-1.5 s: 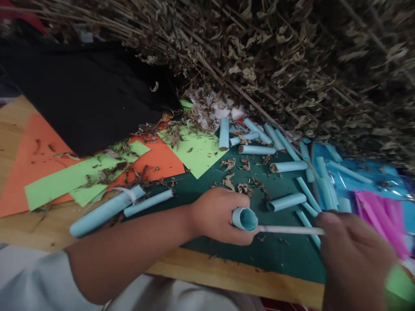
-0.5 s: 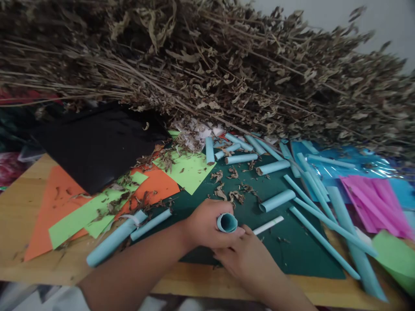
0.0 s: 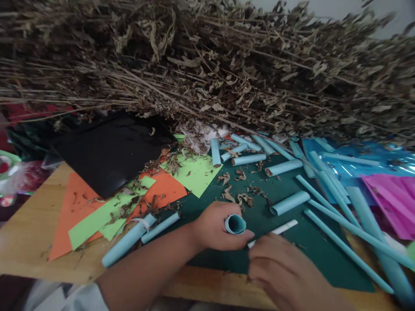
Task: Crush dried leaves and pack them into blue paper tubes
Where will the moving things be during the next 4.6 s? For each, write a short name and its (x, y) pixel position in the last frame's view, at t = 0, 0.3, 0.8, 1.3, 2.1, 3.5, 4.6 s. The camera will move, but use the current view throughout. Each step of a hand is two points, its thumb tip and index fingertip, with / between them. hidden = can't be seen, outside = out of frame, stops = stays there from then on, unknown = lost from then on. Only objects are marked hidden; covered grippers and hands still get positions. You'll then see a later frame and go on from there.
blue paper tube: (235, 225) (227, 224) (229, 222) (228, 221) hidden (232, 224) (227, 223)
pinch of dried leaves: (244, 200) (239, 198) (232, 197) (232, 203) (232, 222) hidden hidden
right hand: (255, 261)/(249, 274) (242, 221)/(237, 229) (241, 203)/(230, 185) (233, 200)/(233, 200) (246, 224)/(239, 227) (235, 182)/(234, 183) (235, 244)/(226, 232)

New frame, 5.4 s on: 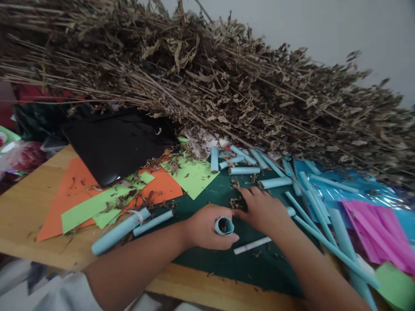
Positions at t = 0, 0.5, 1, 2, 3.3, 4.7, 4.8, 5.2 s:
pinch of dried leaves: (238, 204) (232, 209) (228, 213) (225, 223) hidden hidden hidden hidden
left hand: (237, 238)/(223, 233) (236, 236)/(222, 229) (235, 236)/(229, 232) (236, 239)/(226, 231) (236, 242)/(237, 231) (235, 239)/(227, 231) stops
right hand: (235, 208)/(240, 191) (239, 210)/(232, 211) (238, 216)/(236, 217) (238, 225)/(226, 214) (228, 210)/(221, 217) (238, 232)/(232, 225) (241, 215)/(236, 209) (239, 186)/(232, 178)

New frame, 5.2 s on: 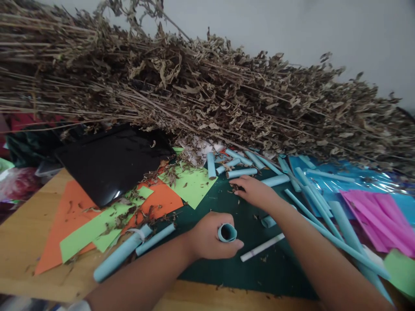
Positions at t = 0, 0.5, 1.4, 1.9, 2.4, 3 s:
thin white stick: (263, 247) (263, 247) (263, 247) (308, 229) (218, 230) (218, 230)
pinch of dried leaves: (235, 187) (230, 224) (227, 233) (227, 231) (230, 236) hidden
left hand: (241, 245)/(227, 241) (239, 247)/(230, 241) (241, 247)/(227, 242) (241, 248)/(225, 241) (242, 254)/(234, 243) (241, 252)/(234, 242)
right hand: (238, 191)/(230, 184) (233, 220)/(225, 220) (261, 232)/(252, 218) (311, 238)/(284, 238) (249, 197)/(251, 229) (233, 222)/(232, 228)

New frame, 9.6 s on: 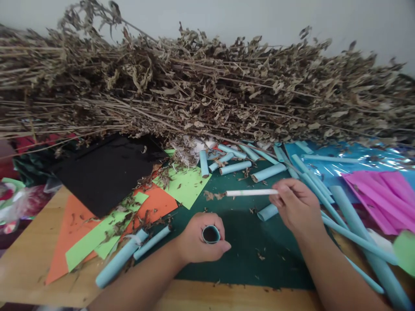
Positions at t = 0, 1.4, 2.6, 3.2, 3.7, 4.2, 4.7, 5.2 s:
thin white stick: (253, 193) (219, 207) (219, 207) (219, 207) (219, 207) (219, 207) (219, 207) (249, 194)
dried leaf sprig: (214, 195) (212, 229) hidden hidden hidden hidden hidden hidden
left hand: (232, 246)/(219, 242) (229, 235)/(224, 246) (230, 261)/(216, 246) (229, 256)/(218, 247) (230, 254)/(221, 247) stops
right hand: (278, 186)/(274, 191) (237, 222)/(221, 210) (219, 236)/(212, 241) (233, 241)/(226, 243) (217, 194)/(216, 195) (201, 206)/(199, 194) (209, 205)/(212, 201) (220, 207)/(220, 202)

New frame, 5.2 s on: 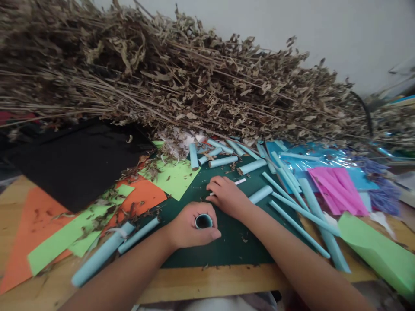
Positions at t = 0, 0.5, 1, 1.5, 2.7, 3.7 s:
thin white stick: (239, 181) (247, 200) hidden hidden hidden (231, 196)
left hand: (220, 234)/(211, 231) (222, 240)/(213, 230) (222, 245)/(220, 229) (219, 236)/(219, 229) (213, 238)/(211, 233) (220, 241)/(210, 234)
right hand: (208, 198)/(208, 193) (323, 87)/(299, 159) (210, 200)/(206, 206) (188, 215)/(172, 226) (196, 214)/(208, 228) (221, 228)/(214, 225)

